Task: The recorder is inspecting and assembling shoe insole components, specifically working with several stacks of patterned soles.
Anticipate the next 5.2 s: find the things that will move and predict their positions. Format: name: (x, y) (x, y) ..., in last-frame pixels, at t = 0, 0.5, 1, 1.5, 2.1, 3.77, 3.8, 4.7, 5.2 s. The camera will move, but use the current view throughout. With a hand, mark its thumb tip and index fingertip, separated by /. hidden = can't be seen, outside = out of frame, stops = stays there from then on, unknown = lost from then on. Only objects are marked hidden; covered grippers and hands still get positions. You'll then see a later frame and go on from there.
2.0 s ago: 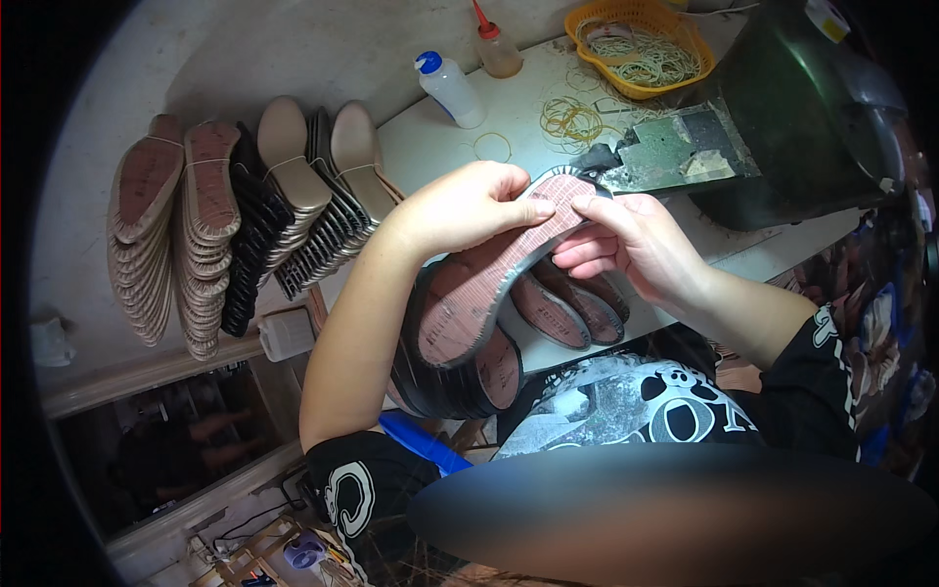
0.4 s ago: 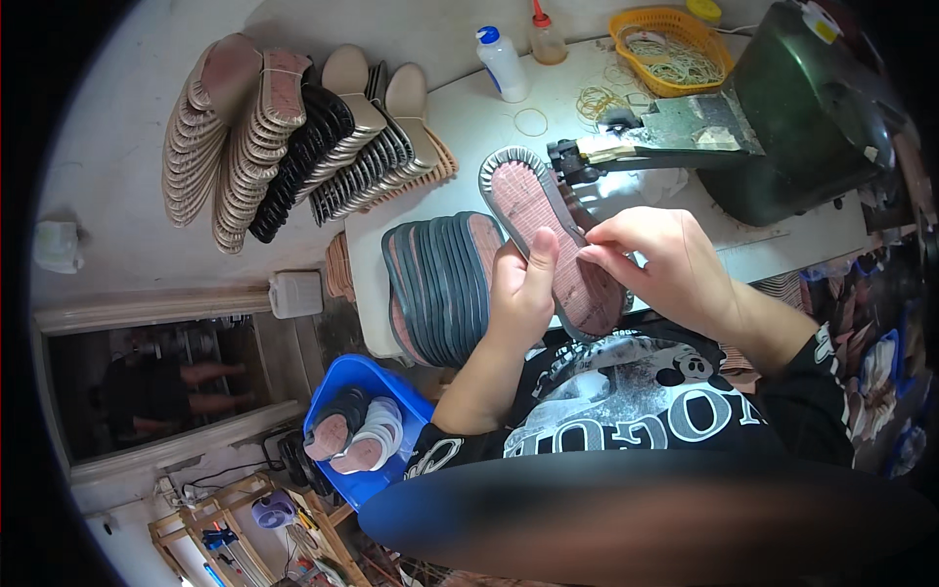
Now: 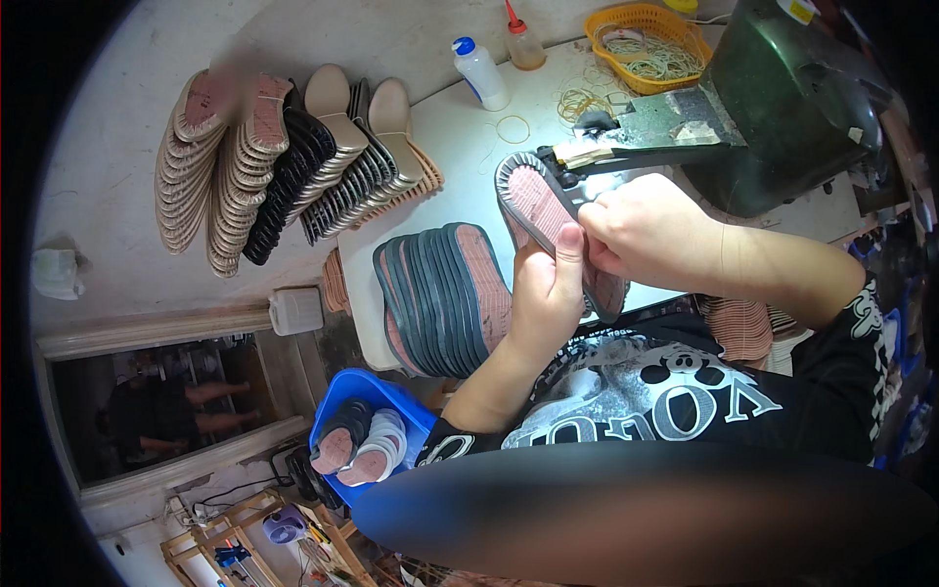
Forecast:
left hand: (567, 229)/(593, 253) (564, 230)/(587, 232) (565, 224)/(577, 226) (571, 226)/(574, 220) (552, 198)/(546, 206) (498, 168)/(489, 172) (491, 187)/(481, 186) (530, 311)/(528, 266) (516, 285)/(442, 249)
right hand: (600, 249)/(614, 238) (594, 238)/(599, 219) (593, 223)/(605, 226) (588, 248)/(601, 235) (581, 215)/(599, 212) (591, 268)/(579, 254) (590, 282)/(580, 263) (581, 322)/(577, 303) (539, 309)/(526, 274)

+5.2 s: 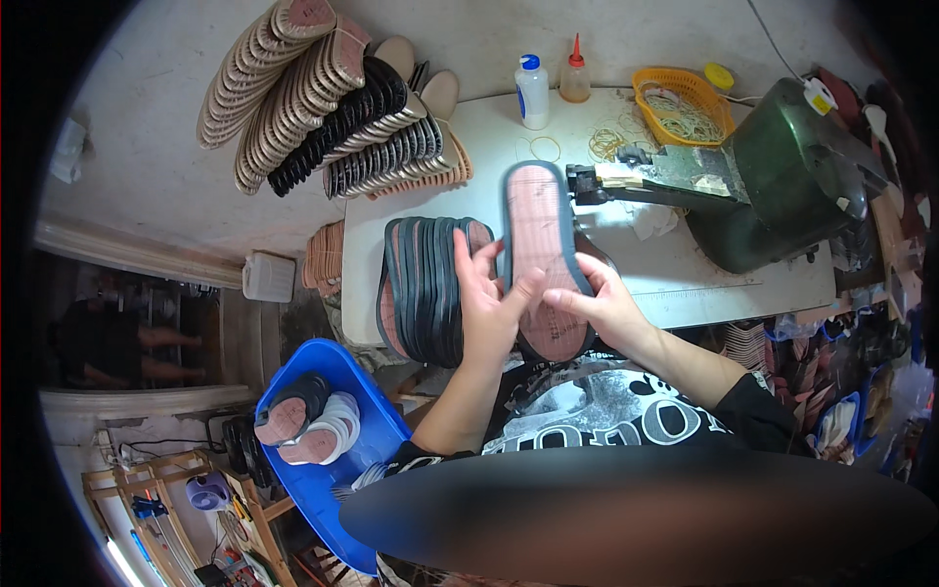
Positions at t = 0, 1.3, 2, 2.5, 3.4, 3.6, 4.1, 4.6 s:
pink insole with dark grey edging: (543, 261) (649, 162) (646, 128) (617, 113) (670, 211) (686, 211) (666, 164) (638, 111)
left hand: (537, 275)/(469, 230) (594, 146)/(585, 142) (591, 177)/(588, 150) (581, 166)/(562, 153) (609, 193)/(572, 215) (604, 185)/(563, 197) (586, 141)/(555, 158) (595, 156)/(606, 126)
right hand: (553, 301)/(542, 271) (627, 246)/(608, 246) (607, 198)/(585, 208) (611, 186)/(582, 190) (614, 215)/(602, 215) (617, 203)/(604, 211) (623, 252)/(608, 258) (617, 193)/(598, 201)

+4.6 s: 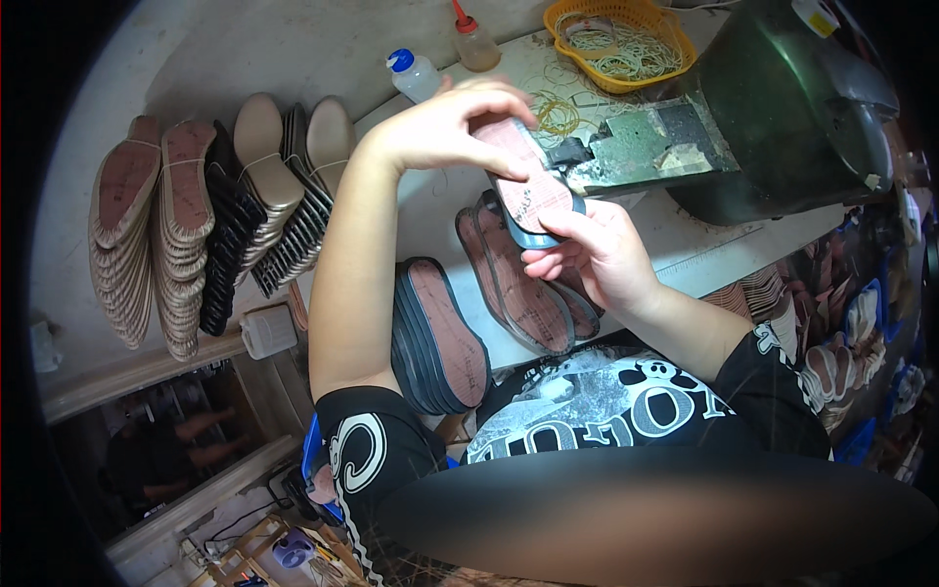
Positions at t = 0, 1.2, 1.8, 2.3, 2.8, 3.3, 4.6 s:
pink insole with dark grey edging: (519, 176) (556, 266) (538, 200) (503, 274) (506, 287) hidden (516, 303)
pink insole with dark grey edging: (449, 333) (449, 333) (449, 333) (449, 333) (455, 336) (472, 301) (529, 223)
left hand: (516, 159)/(521, 107) (537, 190)/(514, 228) (492, 126)/(477, 163) (476, 352)/(415, 322) (448, 337)/(435, 345) (456, 346)/(443, 346) (515, 163)/(491, 153)
right hand: (553, 213)/(533, 226) (568, 226)/(561, 242) (573, 222)/(551, 231) (530, 318)/(526, 266) (540, 357)/(537, 344) (516, 356)/(507, 324) (568, 270)/(555, 280)

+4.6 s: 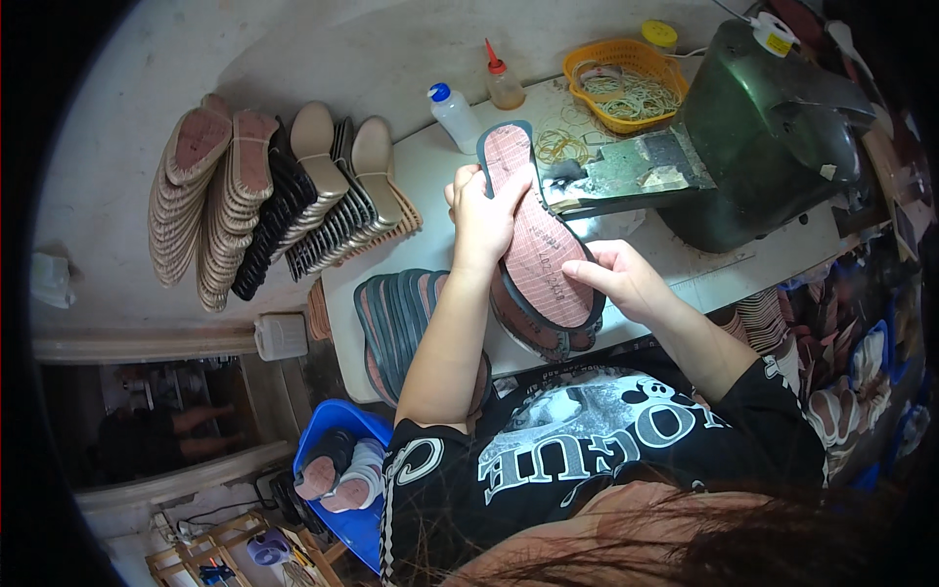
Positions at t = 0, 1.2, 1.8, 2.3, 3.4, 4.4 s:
pink insole with dark grey edging: (538, 232) (512, 186) (490, 240) (563, 271) (530, 181) (470, 245)
left hand: (530, 180)/(512, 173) (524, 195)/(506, 170) (524, 210)/(495, 218) (543, 231)/(520, 252) (521, 161)/(500, 108) (530, 207)/(504, 221)
right hand: (567, 269)/(556, 280) (549, 215)/(524, 226) (555, 201)/(536, 227) (565, 244)/(550, 242) (546, 228)/(536, 242) (551, 200)/(529, 219)

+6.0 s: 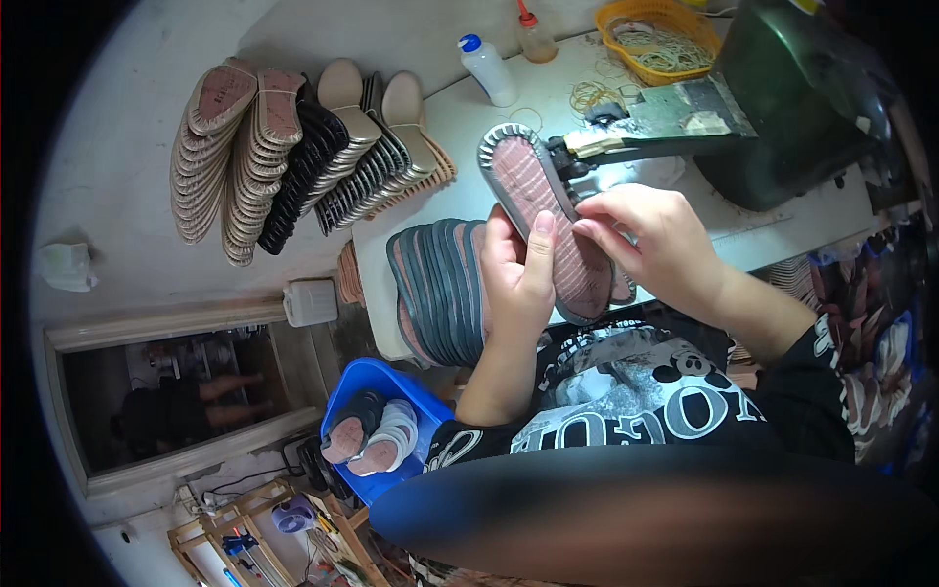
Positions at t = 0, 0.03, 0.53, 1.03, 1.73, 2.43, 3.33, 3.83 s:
pink insole with dark grey edging: (547, 225) (553, 228) (565, 223) (596, 176) (520, 276) (540, 255) (567, 290) (529, 236)
left hand: (546, 216)/(539, 193) (552, 222)/(544, 197) (559, 212)/(554, 205) (555, 124)/(533, 127) (541, 177)/(567, 162) (595, 201)/(591, 177) (555, 286)/(568, 258) (508, 259)/(501, 240)
right hand: (588, 232)/(594, 221) (594, 231)/(596, 219) (607, 199)/(613, 207) (636, 208)/(618, 199) (518, 299)/(527, 232) (554, 274)/(564, 227) (601, 271)/(587, 249) (564, 305)/(544, 252)

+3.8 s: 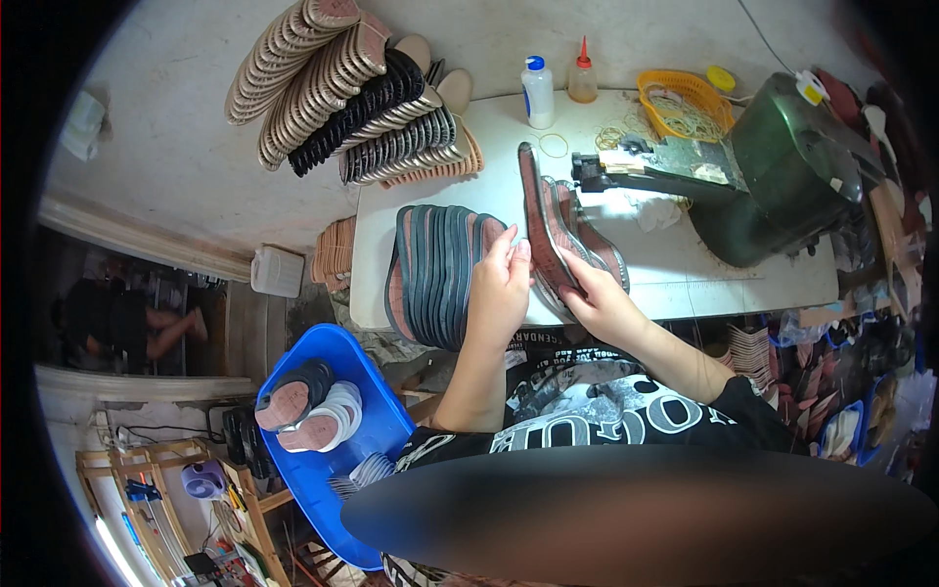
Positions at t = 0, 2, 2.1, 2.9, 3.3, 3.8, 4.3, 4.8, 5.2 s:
pink insole with dark grey edging: (546, 227) (524, 270) (514, 261) (532, 337) (526, 353) (528, 368) (575, 371) (579, 403) (584, 400)
left hand: (520, 244)/(513, 231) (522, 246)/(511, 225) (515, 241)/(503, 226) (538, 334)/(505, 330) (546, 335)/(504, 333) (573, 328)/(520, 313) (527, 422)/(590, 364) (572, 435)/(611, 374) (562, 375)/(596, 363)
right hand: (561, 297)/(554, 245) (551, 249)/(536, 239) (547, 246)/(532, 232) (593, 335)/(574, 323) (594, 329)/(578, 328) (601, 320)/(603, 315) (632, 335)/(633, 347) (629, 370)/(641, 376) (627, 367)/(618, 370)

